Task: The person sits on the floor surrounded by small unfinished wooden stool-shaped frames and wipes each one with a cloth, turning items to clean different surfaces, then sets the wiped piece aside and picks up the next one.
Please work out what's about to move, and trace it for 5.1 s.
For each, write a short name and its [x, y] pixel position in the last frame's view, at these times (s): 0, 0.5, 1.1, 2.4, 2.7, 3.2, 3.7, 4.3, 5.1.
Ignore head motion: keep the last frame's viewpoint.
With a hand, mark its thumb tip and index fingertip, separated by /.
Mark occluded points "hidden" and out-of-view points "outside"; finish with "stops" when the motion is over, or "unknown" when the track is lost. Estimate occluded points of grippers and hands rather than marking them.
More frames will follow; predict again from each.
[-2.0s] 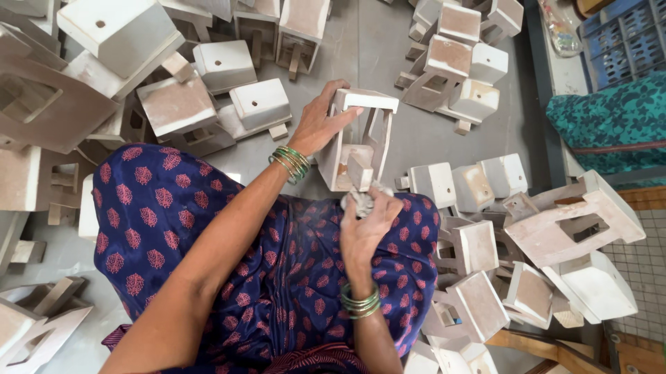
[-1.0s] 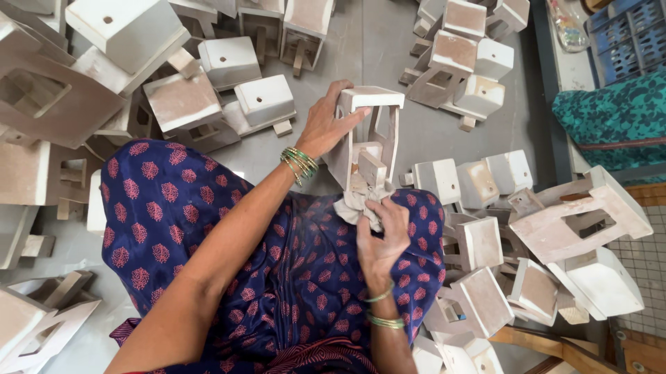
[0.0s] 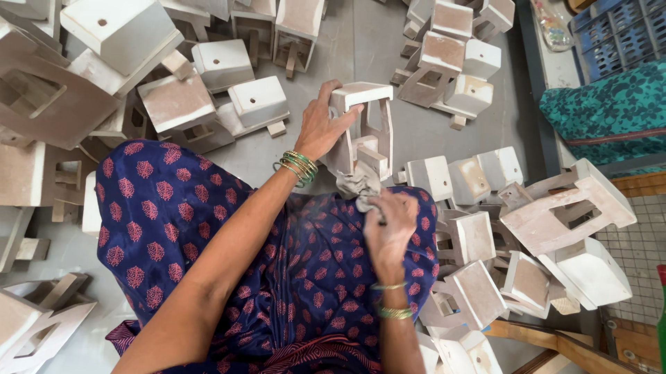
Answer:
white and brown wooden toy frame: [361, 133] [356, 132] [356, 134] [349, 146] [345, 149] [331, 145] [329, 147] [325, 150] [323, 155]
grey wiping cloth: [359, 185] [397, 197] [300, 220] [402, 166] [390, 165] [395, 138] [363, 135] [355, 129] [332, 106]
left hand: [360, 113]/[338, 84] [354, 106]/[334, 81] [355, 109]/[335, 83] [313, 130]/[282, 118] [313, 167]/[292, 134] [312, 151]/[292, 145] [303, 138]/[286, 145] [303, 142]/[282, 149] [300, 144]/[281, 152]
right hand: [374, 211]/[370, 201] [404, 208]/[418, 194] [306, 233]/[312, 221] [381, 169]/[407, 145] [380, 155]/[389, 144] [366, 137]/[392, 126] [356, 141]/[362, 125] [352, 145]/[345, 132] [333, 128]/[317, 105]

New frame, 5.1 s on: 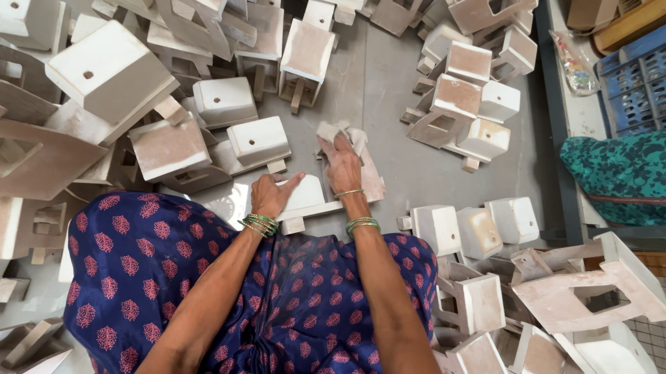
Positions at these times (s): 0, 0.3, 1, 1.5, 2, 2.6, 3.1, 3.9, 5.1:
white and brown wooden toy frame: [327, 187] [327, 186] [331, 181] [334, 181] [332, 181] [335, 180] [333, 180] [334, 181] [348, 194]
grey wiping cloth: [339, 137] [346, 136] [377, 125] [377, 188] [369, 171] [369, 190] [364, 197] [381, 182] [361, 184]
left hand: [304, 176]/[284, 180] [305, 177]/[285, 180] [306, 176]/[288, 180] [308, 176]/[287, 179] [307, 175]/[286, 179] [307, 173]/[287, 178] [306, 174]/[283, 177] [306, 175]/[286, 179] [282, 155]/[289, 175]
right hand: [339, 160]/[324, 136] [341, 152]/[335, 127] [379, 147]/[372, 126] [385, 196]/[381, 182] [369, 185]/[367, 167] [365, 206]/[365, 194] [359, 208]/[354, 191] [371, 187]/[371, 170] [348, 189]/[351, 177]

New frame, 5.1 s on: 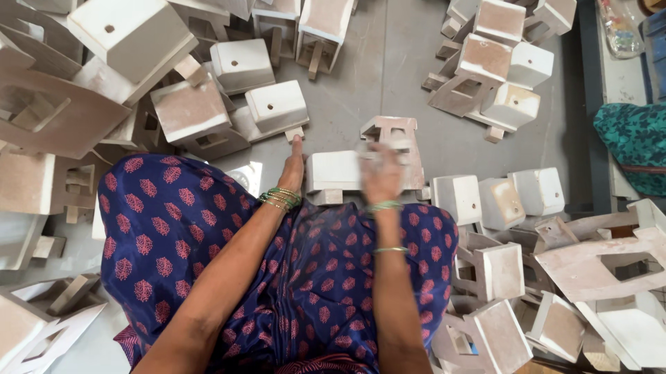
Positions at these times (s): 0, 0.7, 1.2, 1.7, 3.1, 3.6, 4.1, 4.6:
white and brown wooden toy frame: [364, 166] [373, 163] [372, 163] [374, 166] [377, 129] stops
grey wiping cloth: [379, 156] [331, 157] [331, 155] [334, 163] [319, 204] [350, 187] [328, 207] [312, 203]
left hand: [299, 126]/[305, 147] [291, 126]/[308, 153] [294, 127]/[311, 149] [303, 132]/[313, 156] [340, 161]/[321, 128] [344, 165]/[324, 132] [347, 164]/[328, 131] [329, 142]/[309, 126]
right hand: [365, 160]/[368, 148] [316, 177]/[303, 158] [321, 183]/[312, 174] [326, 182]/[316, 172] [311, 209]/[311, 202] [325, 179]/[337, 176] [328, 207]/[328, 201] [309, 200]/[309, 194]

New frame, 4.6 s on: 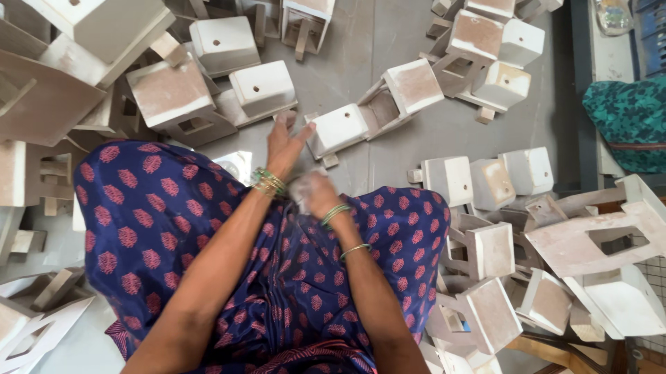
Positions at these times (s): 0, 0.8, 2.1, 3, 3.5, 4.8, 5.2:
grey wiping cloth: [304, 189] [339, 160] [303, 150] [325, 159] [336, 132] [326, 147] [315, 152]
left hand: [319, 127]/[298, 110] [333, 153]/[318, 114] [318, 166]/[318, 157] [323, 190]/[333, 173] [367, 130]/[353, 133] [342, 161]/[328, 181] [323, 166]/[312, 175]
right hand: [300, 187]/[300, 181] [358, 120]/[382, 108] [320, 143]/[342, 109] [347, 190]/[362, 138] [343, 191]/[361, 137] stops

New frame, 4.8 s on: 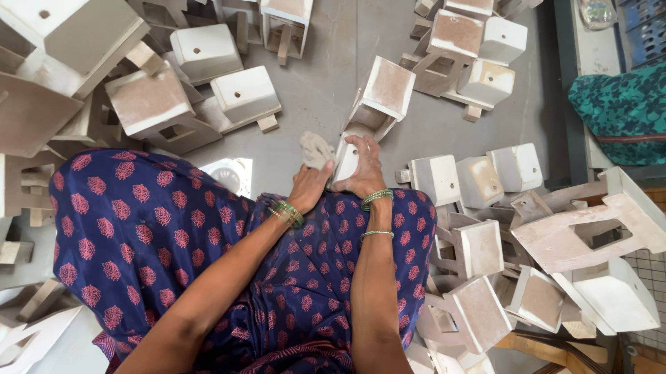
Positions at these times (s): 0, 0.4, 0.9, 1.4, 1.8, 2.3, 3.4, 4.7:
white and brown wooden toy frame: [370, 117] [372, 119] [362, 113] [364, 112] [364, 112] [358, 119] stops
grey wiping cloth: [316, 151] [306, 156] [314, 168] [337, 137] [374, 161] [340, 140] [330, 145] [328, 146]
left hand: [333, 164]/[320, 184] [314, 169]/[304, 179] [314, 163]/[314, 167] [337, 108]/[356, 113] [362, 115]/[362, 44] [370, 113]/[361, 64] [368, 124]/[356, 67] [369, 123]/[356, 65]
right hand: [334, 191]/[348, 140] [335, 189]/[348, 140] [333, 189]/[339, 143] [339, 159]/[336, 152] [425, 141]/[412, 131] [354, 132]/[363, 121] [342, 133]/[347, 128] [343, 138]/[347, 135]

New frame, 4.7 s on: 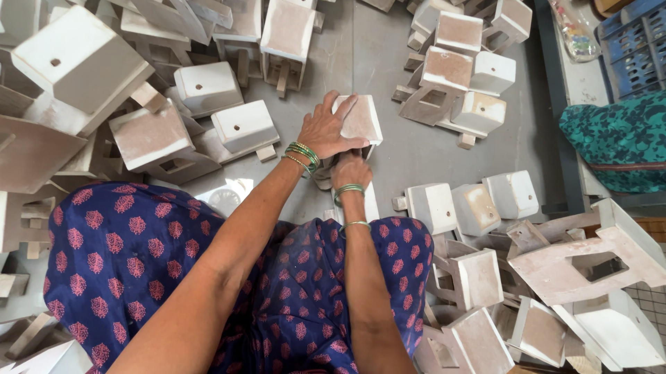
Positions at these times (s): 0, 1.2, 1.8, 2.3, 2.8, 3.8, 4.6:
white and brown wooden toy frame: [352, 148] [353, 147] [353, 148] [354, 149] [354, 148] [349, 134] [410, 128]
grey wiping cloth: [327, 171] [330, 170] [331, 174] [331, 170] [331, 177] [317, 203] [313, 205]
left hand: [366, 150]/[353, 95] [368, 148]/[352, 93] [367, 149]/[352, 92] [366, 148]/[351, 93] [368, 148]/[353, 93] [309, 213]/[309, 203] [300, 224]/[306, 217]
right hand: [341, 164]/[345, 161] [335, 166]/[336, 162] [341, 165]/[340, 161] [330, 174]/[347, 151] [333, 173]/[342, 157] [330, 173]/[350, 159] [440, 148]/[430, 126]

